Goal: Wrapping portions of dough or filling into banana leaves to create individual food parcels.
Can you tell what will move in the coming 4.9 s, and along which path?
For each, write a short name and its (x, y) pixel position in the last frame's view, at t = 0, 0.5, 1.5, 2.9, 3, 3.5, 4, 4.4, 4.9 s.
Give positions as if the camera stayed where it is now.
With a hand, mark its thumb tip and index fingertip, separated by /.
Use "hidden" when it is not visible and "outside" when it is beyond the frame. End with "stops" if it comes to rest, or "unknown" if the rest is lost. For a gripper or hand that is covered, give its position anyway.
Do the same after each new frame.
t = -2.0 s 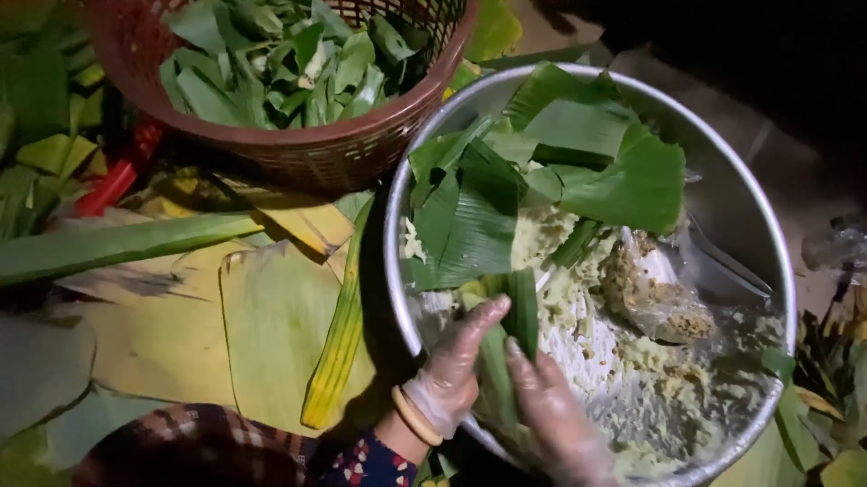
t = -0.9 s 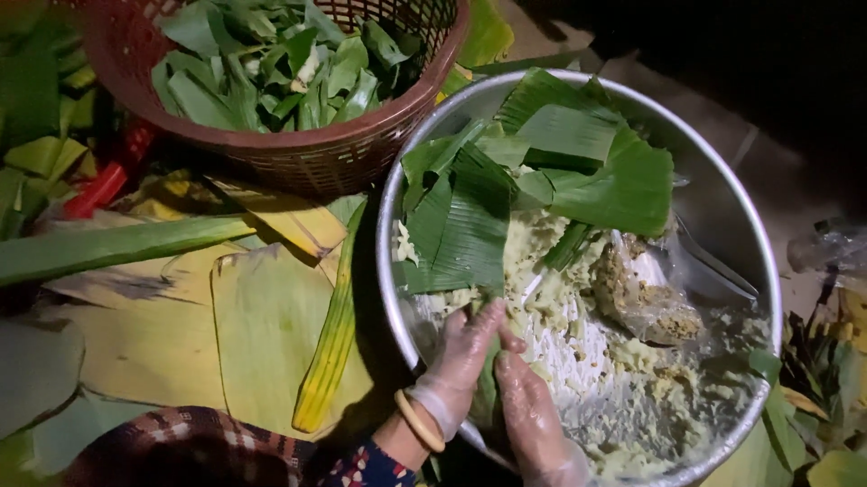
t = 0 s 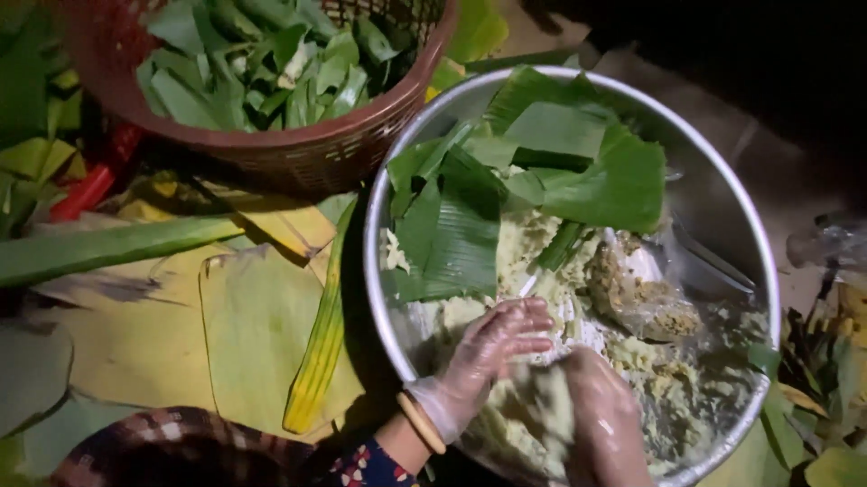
filled dough portion: (549, 395) (497, 357) (509, 360) (509, 321) (528, 332) (483, 332) (473, 323) (481, 330) (509, 347)
left hand: (517, 315)/(545, 304) (492, 308)/(511, 321) (505, 315)/(517, 322) (483, 307)/(515, 286) (488, 315)/(524, 283) (462, 293)/(483, 282) (438, 290)/(466, 284) (464, 308)/(484, 291) (456, 309)/(493, 283)
right hand: (547, 386)/(546, 375) (509, 338)/(478, 352) (642, 274)/(632, 266) (595, 379)/(561, 308) (582, 355)/(551, 305) (567, 309)/(560, 294) (536, 354)/(512, 341) (483, 348)/(496, 325) (512, 339)/(512, 298)

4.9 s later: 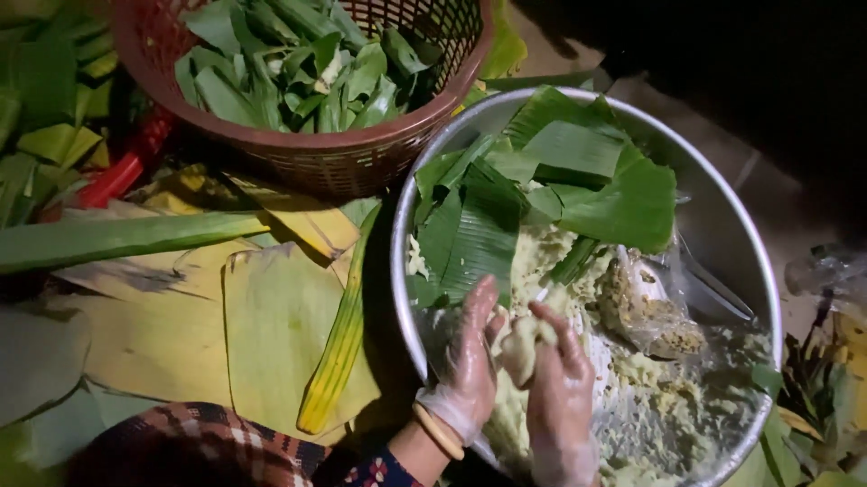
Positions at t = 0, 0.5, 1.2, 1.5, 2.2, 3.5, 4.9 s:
filled dough portion: (524, 346) (518, 407) (586, 386) (525, 353) hidden (521, 361) hidden
banana leaf piece: hidden hidden (559, 314) (507, 334) (496, 341) (544, 378) (504, 362)
left hand: (479, 306)/(511, 283) (514, 252)/(513, 209) (559, 316)/(563, 277) (493, 344)/(505, 308) (476, 308)/(507, 303) (505, 322)/(520, 342) (511, 317)/(515, 288)
right hand: (529, 339)/(527, 299) (521, 419)/(508, 383) (589, 388)/(596, 339) (547, 344)/(555, 295) (503, 374)/(507, 316) (615, 338)/(619, 299) (533, 367)/(505, 342)

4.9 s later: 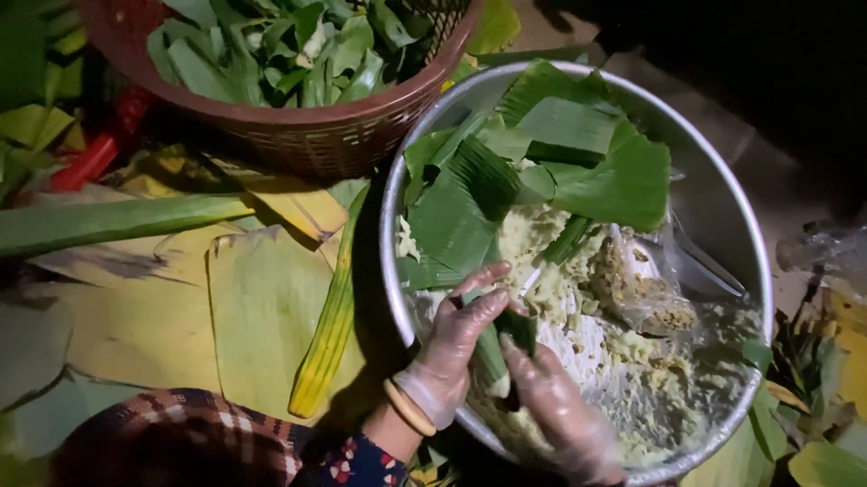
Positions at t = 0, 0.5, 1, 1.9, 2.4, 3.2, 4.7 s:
banana leaf piece: (499, 345) (502, 351) (495, 340) (478, 335) hidden hidden hidden
left hand: (508, 300)/(511, 271) (511, 306)/(514, 299) (492, 294)/(500, 301) (465, 279)/(476, 319) (316, 37)/(351, 60) (506, 297)/(524, 285) (496, 297)/(510, 305)
right hand: (526, 349)/(500, 325) (500, 343)/(490, 323) (482, 347)/(498, 295) (478, 350)/(486, 326) (483, 359)/(482, 355) (490, 376)/(503, 312) (607, 233)/(618, 227)

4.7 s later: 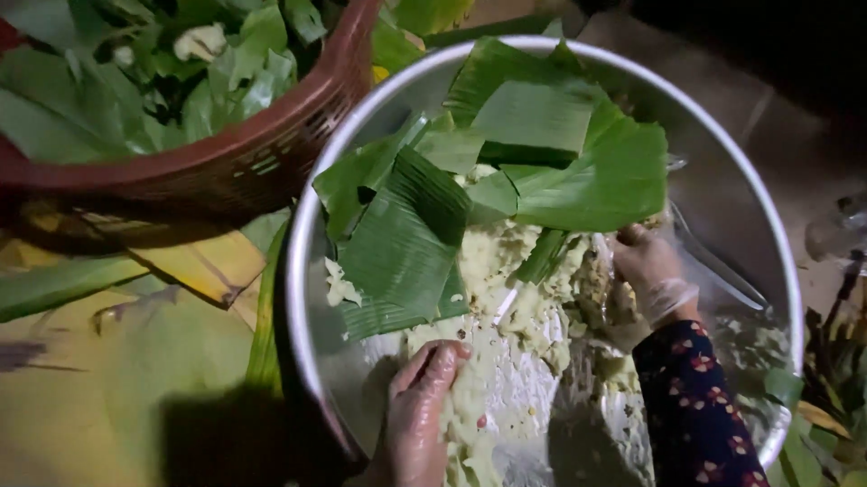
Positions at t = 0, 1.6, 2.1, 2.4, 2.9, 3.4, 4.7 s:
filled dough portion: (458, 399) (497, 398) (463, 398) (464, 399) (457, 398) (450, 419) (505, 458)
ribbed banana leaf piece: (404, 237) (404, 237) (404, 237) (404, 237) (404, 237) (404, 237) (381, 237)
left hand: (446, 356)/(468, 360) (431, 364)/(428, 332) (424, 352)/(471, 356) (428, 349)/(474, 354) (425, 358)/(466, 355) (433, 380)/(450, 358) (459, 246)/(490, 181)
right hand: (601, 240)/(615, 229) (492, 388)/(503, 349) (656, 286)/(652, 275) (647, 271)/(642, 258) (506, 404)/(507, 386) (448, 455)/(473, 382) (508, 468)/(506, 413)

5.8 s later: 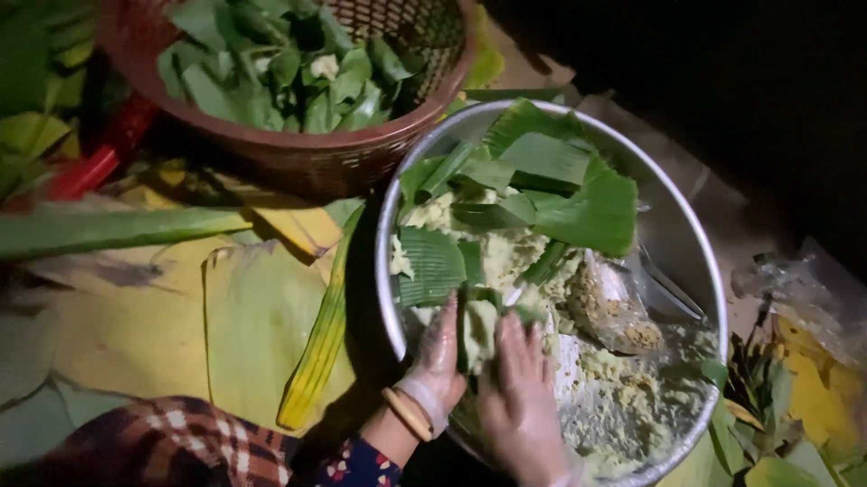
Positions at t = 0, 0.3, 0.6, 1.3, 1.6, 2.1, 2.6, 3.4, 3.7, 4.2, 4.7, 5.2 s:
filled dough portion: (481, 333) (484, 326) (490, 328) (502, 335) hidden hidden hidden hidden hidden hidden hidden hidden
ribbed banana leaf piece: (499, 322) (498, 339) (492, 366) (522, 351) (494, 329) (489, 328) (494, 326) (517, 331) (515, 336) (495, 351) (500, 345) (495, 359)
left hand: (452, 295)/(474, 298) (456, 294)/(469, 304) (479, 306)/(489, 309) (472, 305)/(486, 304) (465, 299)/(485, 304) (457, 293)/(484, 316) (479, 298)/(501, 308) (503, 331)/(509, 330) (506, 336)/(499, 346) (491, 312)/(498, 299) (493, 316)/(502, 313) (495, 315)/(503, 328)
right hand: (490, 383)/(503, 316) (494, 410)/(484, 354) (503, 349)/(495, 314) (585, 357)/(570, 298) (490, 389)/(479, 323) (462, 408)/(483, 324) (494, 407)/(492, 337) (514, 354)/(505, 358) (507, 354)/(517, 362) (493, 360)/(492, 334) (492, 362)/(480, 354) (484, 375)/(483, 360)

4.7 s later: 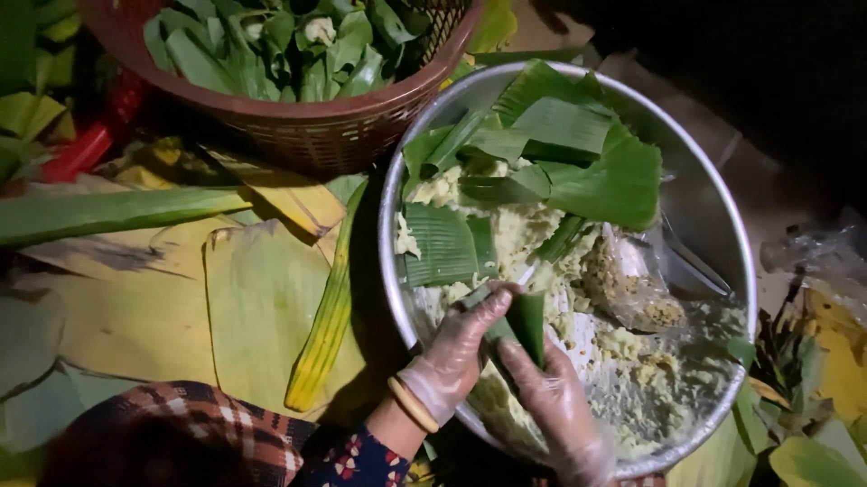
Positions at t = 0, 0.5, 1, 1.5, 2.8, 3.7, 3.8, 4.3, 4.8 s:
ribbed banana leaf piece: (515, 329) (509, 342) (490, 334) outside hidden hidden hidden hidden hidden
dough portion: hidden hidden hidden hidden (512, 419) (494, 318) (502, 321) (484, 306) (489, 310)
left hand: (508, 299)/(518, 296) (510, 297)/(518, 310) (481, 280)/(486, 314) (344, 35)/outside (479, 278)/(492, 263) (488, 290)/(500, 268) (507, 308)/(516, 278) (500, 298)/(495, 263) (485, 309)/(501, 290)
right hand: (506, 347)/(494, 337) (497, 359)/(497, 343) (480, 363)/(497, 323) (449, 364)/(449, 324) (503, 423)/(499, 415) (513, 339)/(513, 306) (503, 335)/(503, 314) (575, 332)/(570, 312) (622, 258)/(615, 230)

